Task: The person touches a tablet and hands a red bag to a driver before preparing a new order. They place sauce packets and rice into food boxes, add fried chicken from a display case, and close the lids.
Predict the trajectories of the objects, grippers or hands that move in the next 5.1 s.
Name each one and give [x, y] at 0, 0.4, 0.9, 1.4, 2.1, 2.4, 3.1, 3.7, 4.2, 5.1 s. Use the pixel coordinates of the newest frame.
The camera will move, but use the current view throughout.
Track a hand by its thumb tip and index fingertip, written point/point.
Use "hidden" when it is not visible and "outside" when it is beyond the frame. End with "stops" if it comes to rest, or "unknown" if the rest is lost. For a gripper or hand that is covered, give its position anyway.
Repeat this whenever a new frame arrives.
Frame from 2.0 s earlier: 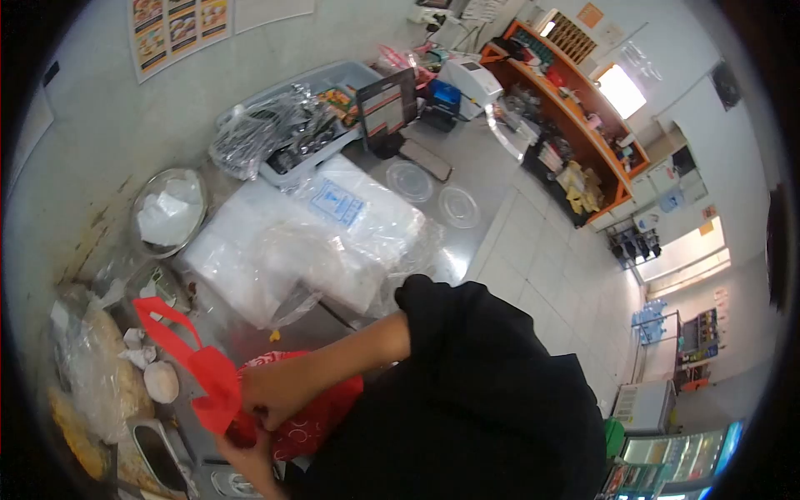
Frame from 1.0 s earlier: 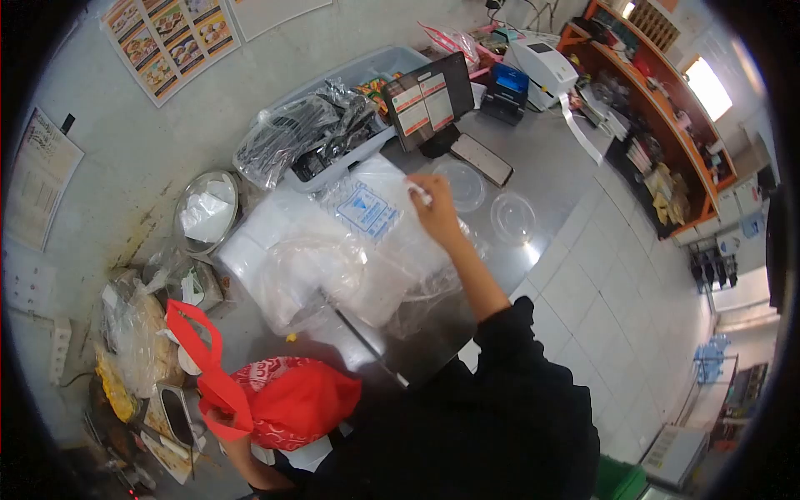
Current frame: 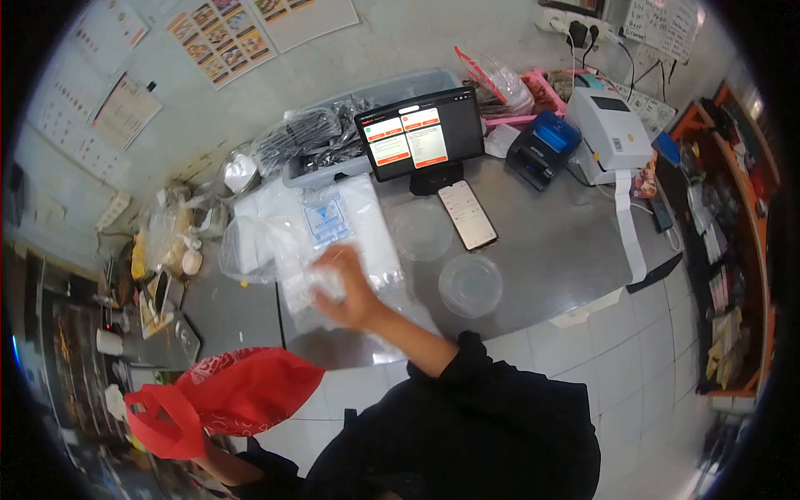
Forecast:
red tote bag: [238, 394] outside [730, 346] [758, 297] [739, 320] [645, 327] [545, 282] [536, 247] [543, 243] [659, 255]
left hand: [171, 398]/[143, 397] outside/[306, 495] [733, 319]/[734, 311] [760, 287]/[761, 282] [739, 309]/[738, 303] [672, 302]/[674, 296] [552, 258]/[567, 261] [596, 236]/[584, 219] [587, 240]/[578, 210] [655, 231]/[659, 210]
right hand: [315, 292]/[314, 268] outside/[502, 497] [724, 370]/[735, 338] [754, 312]/[761, 295] [758, 274]/[751, 266] [570, 170]/[567, 144] [448, 138]/[437, 112] [604, 262]/[597, 244] [608, 280]/[597, 247] [715, 335]/[716, 325]

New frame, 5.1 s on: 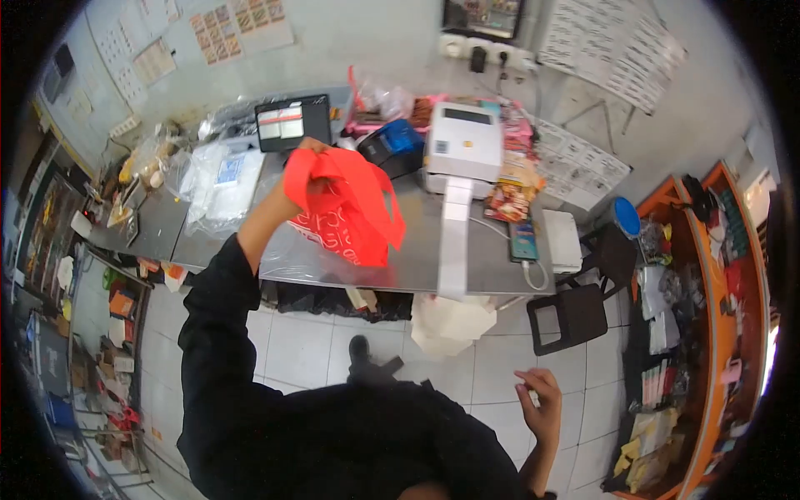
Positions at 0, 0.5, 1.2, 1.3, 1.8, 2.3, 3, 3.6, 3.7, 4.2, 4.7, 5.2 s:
red tote bag: [346, 210] [693, 294] [736, 405] [735, 406] [740, 402] [738, 401] [727, 407] [731, 402] [731, 402] [733, 406] hidden hidden
left hand: [331, 180]/[329, 159] [747, 272]/[766, 256] unknown
right hand: [519, 391]/[519, 376] [654, 379]/[651, 329] [738, 398]/[737, 388] [741, 398]/[740, 389] unknown

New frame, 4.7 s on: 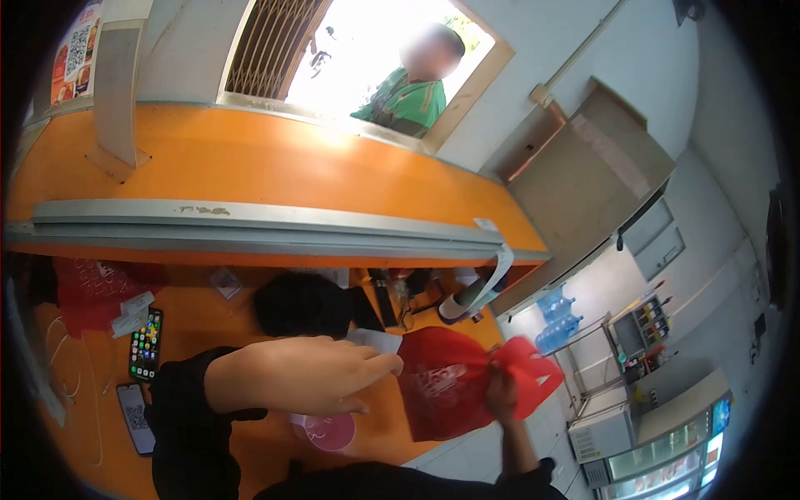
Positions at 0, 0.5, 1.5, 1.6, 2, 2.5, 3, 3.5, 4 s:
red tote bag: [460, 381] [492, 147] [376, 116] [376, 114] [386, 120] [386, 120] hidden hidden hidden
left hand: [365, 416]/[385, 368] [463, 244]/[416, 176] [360, 221]/[356, 198] [359, 221]/[355, 201] [354, 170]/[356, 155] outside outside outside unknown
right hand: [491, 364]/[488, 358] [561, 50]/[549, 63] [392, 46]/[401, 55] [401, 54]/[407, 58] [418, 192]/[434, 136] [431, 495]/[416, 482] outside outside unknown

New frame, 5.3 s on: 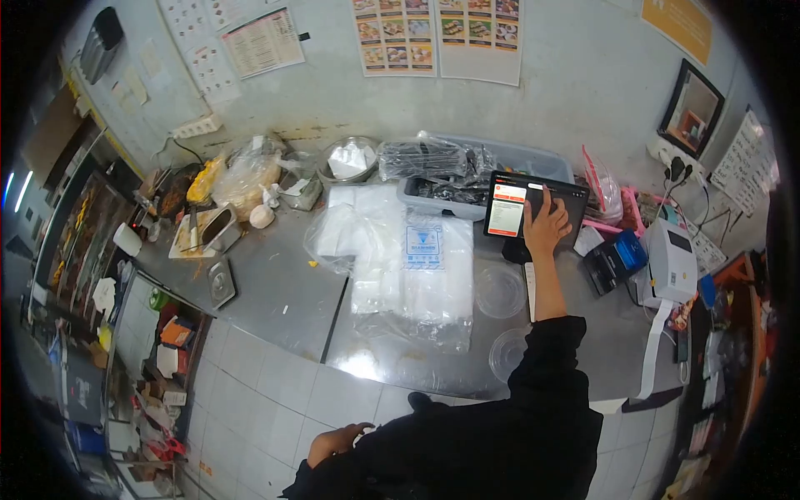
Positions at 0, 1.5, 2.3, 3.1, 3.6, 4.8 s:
left hand: [362, 455]/[371, 428] outside/[340, 499] outside outside unknown
right hand: [529, 204]/[547, 187] [479, 432]/[473, 427] [467, 481]/[471, 481] outside unknown

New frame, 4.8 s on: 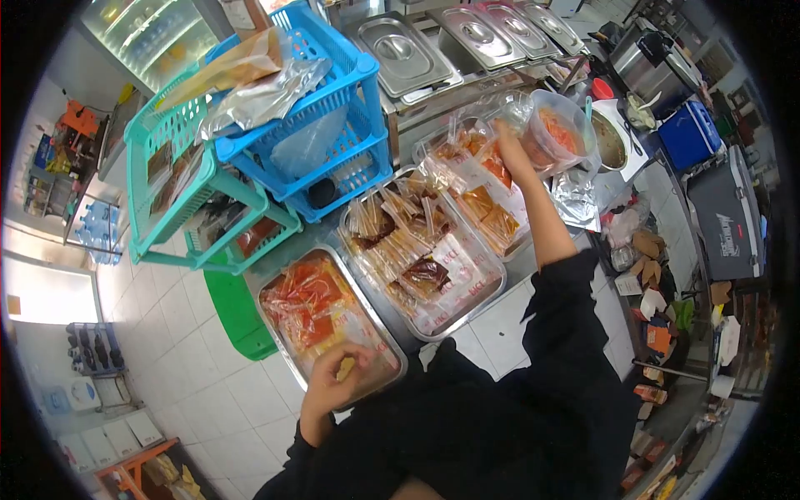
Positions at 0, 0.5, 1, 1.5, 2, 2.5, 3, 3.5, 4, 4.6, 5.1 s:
clear packets of orange sauce: [490, 152] [489, 156] [646, 354] [634, 450] [660, 467] [676, 451] stops
white order receipt: hidden hidden hidden hidden hidden hidden hidden hidden [754, 350] [740, 361] [740, 336]
left hand: [361, 365]/[365, 355] [371, 363]/[378, 350] [617, 382]/[627, 381] [675, 408]/[678, 413] [699, 434]/[698, 439] [699, 427]/[699, 431] [701, 418]/[703, 420] unknown
right hand: [489, 128]/[487, 147] [491, 131]/[493, 136] [675, 349]/[665, 346] [640, 455]/[640, 451] [669, 468]/[664, 467] [681, 455]/[678, 456] [691, 434]/[691, 433] [713, 383]/[713, 380] [691, 397]/[690, 395] [729, 349]/[732, 348] [717, 343]/[716, 339]

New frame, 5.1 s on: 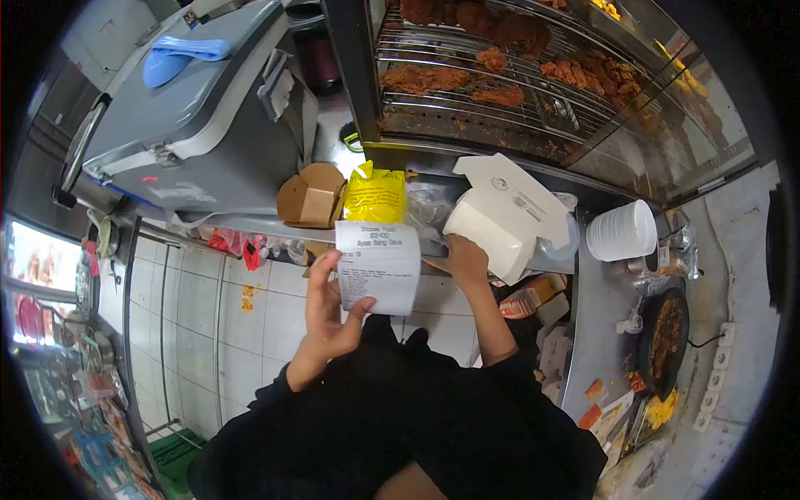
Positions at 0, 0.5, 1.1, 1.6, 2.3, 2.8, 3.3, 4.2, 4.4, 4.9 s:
white order receipt: [378, 266] [265, 213] [382, 325] [385, 323] [361, 263] [368, 268] [365, 270] [364, 264] [360, 288] hidden
open navy and white food box: [502, 219] [506, 221] [510, 238] stops
red and green food box: hidden hidden [385, 244] [385, 244] [382, 242] [379, 246] [378, 253] [381, 234] [365, 249] [424, 374]
left hand: [369, 302]/[325, 249] [265, 230]/[248, 203] [379, 328]/[371, 313] [377, 317]/[373, 308] [376, 269]/[361, 264] [373, 268]/[366, 262] [370, 271]/[363, 265] [374, 264]/[366, 264] [380, 291]/[359, 290] [431, 424]/[394, 372]
right hand: [452, 248]/[448, 239] [458, 267]/[468, 227] [436, 285]/[430, 276] [424, 212]/[432, 207] [368, 267]/[373, 260] [371, 265]/[375, 266] [371, 269]/[375, 268] [384, 243]/[380, 238] [381, 261]/[375, 257] [422, 400]/[418, 398]

